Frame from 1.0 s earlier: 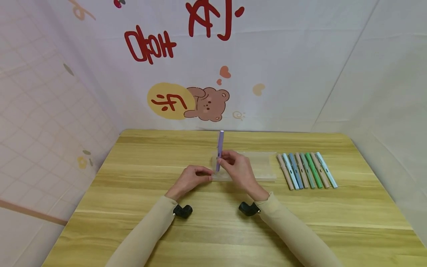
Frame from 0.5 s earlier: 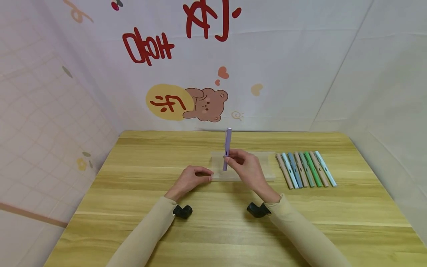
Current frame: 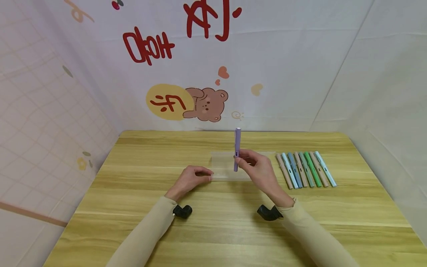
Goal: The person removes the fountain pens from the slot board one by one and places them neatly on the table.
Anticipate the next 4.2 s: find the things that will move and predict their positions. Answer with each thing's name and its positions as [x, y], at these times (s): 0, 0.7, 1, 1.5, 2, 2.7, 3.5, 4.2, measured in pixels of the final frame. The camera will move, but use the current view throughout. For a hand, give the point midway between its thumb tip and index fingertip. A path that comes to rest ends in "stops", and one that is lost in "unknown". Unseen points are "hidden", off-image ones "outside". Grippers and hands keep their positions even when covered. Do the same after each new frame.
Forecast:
purple fountain pen: [237, 150] [258, 151] [270, 151] [292, 152] [311, 151] [330, 157] [335, 165] [333, 166]
right hand: [236, 157] [258, 158] [270, 158] [293, 158] [314, 157] [334, 162] [342, 170] [338, 171]

